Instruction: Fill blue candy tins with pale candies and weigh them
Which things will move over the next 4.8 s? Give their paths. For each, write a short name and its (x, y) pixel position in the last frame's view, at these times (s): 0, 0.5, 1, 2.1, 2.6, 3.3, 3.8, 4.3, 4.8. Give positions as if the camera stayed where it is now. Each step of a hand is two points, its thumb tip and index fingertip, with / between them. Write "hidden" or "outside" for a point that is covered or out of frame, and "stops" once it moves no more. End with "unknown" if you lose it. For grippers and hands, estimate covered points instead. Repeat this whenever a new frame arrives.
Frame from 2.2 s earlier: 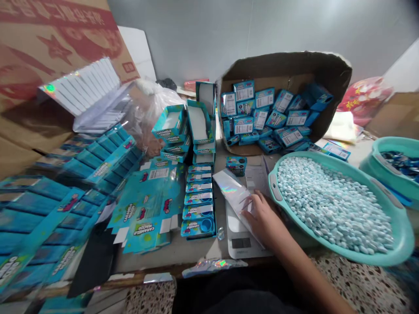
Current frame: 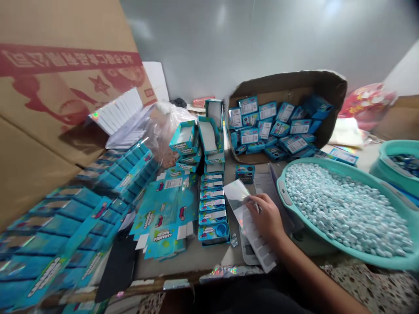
holographic sticker sheet: (249, 222) (245, 222) (245, 221) (242, 209) (247, 210) (257, 228) stops
right hand: (251, 203)/(246, 200) (246, 204)/(247, 196) (246, 205)/(247, 198) (249, 200)/(245, 201) (255, 222)/(250, 224) (247, 258)/(237, 259) (233, 238)/(233, 208) (234, 230)/(233, 234) (229, 220)/(229, 219)

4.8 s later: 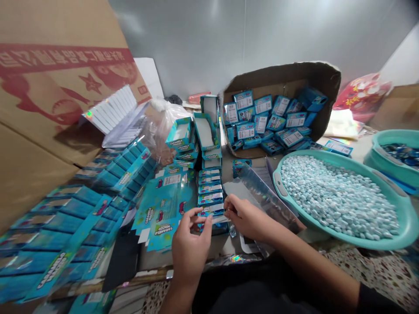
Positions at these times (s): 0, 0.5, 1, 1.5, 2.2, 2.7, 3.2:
shiny silver sticker sheet: (272, 199) (272, 199) (272, 199) (272, 199) (272, 199) (272, 199) (265, 209)
display tray filled with blue tins: (211, 200) (211, 200) (210, 201) (212, 202) (218, 200) (189, 202) (156, 204)
left hand: (211, 215)/(201, 210) (210, 217)/(207, 220) (220, 235)/(203, 219) (222, 235)/(213, 217) (211, 235)/(200, 212) unknown
right hand: (226, 212)/(226, 211) (225, 213)/(230, 217) (223, 220)/(222, 214) (224, 224)/(221, 213) (228, 206)/(218, 198) unknown

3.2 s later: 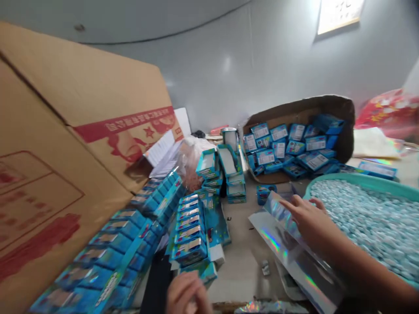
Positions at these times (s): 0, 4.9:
holographic sticker sheet: (287, 259) (153, 204)
shiny silver sticker sheet: (300, 240) (99, 241)
right hand: (302, 215)/(281, 204) (189, 205)/(182, 208)

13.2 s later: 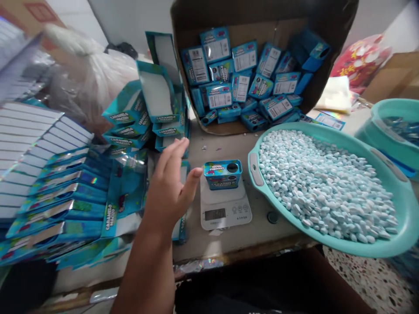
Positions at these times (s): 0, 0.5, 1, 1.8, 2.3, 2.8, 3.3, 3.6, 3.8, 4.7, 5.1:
blue candy tin: (223, 174) (223, 174) (249, 149) (314, 128) (219, 172) (218, 172) (218, 172) (219, 173) (245, 164) (215, 162) (213, 169)
left hand: (201, 167)/(191, 139) (216, 175)/(199, 142) (252, 155)/(248, 135) (306, 138)/(300, 119) (224, 178)/(208, 160) (205, 186)/(182, 145) (206, 189)/(182, 144) (217, 182)/(208, 156) (236, 170)/(248, 156) (222, 170)/(208, 153) (196, 160)/(187, 147)

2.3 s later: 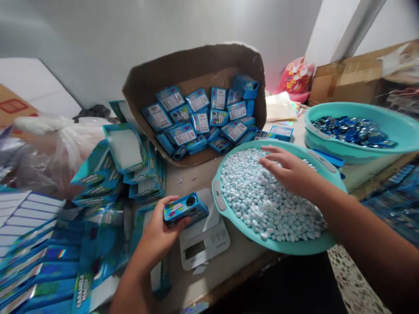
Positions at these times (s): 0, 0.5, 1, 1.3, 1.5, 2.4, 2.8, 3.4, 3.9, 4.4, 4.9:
blue candy tin: (185, 210) (183, 211) (183, 211) (184, 211) (195, 202) (177, 203) (179, 209) (179, 209) (179, 209) (135, 205) (133, 210)
left hand: (190, 215)/(176, 199) (167, 231)/(144, 197) (168, 235)/(142, 197) (185, 220)/(172, 198) (191, 209)/(196, 195) (184, 209)/(172, 195) (157, 208)/(151, 195) (144, 206)/(145, 201) (164, 211)/(156, 200) (145, 207)/(142, 193) (142, 210)/(139, 197)
right hand: (258, 161)/(258, 170) (253, 197)/(246, 188) (253, 196)/(245, 186) (249, 180)/(241, 173) (259, 151)/(239, 160) (255, 162)/(249, 163) (249, 198)/(243, 187) (251, 192)/(248, 187) (249, 186)/(248, 184) (251, 183)/(251, 183) (252, 181)/(252, 182)

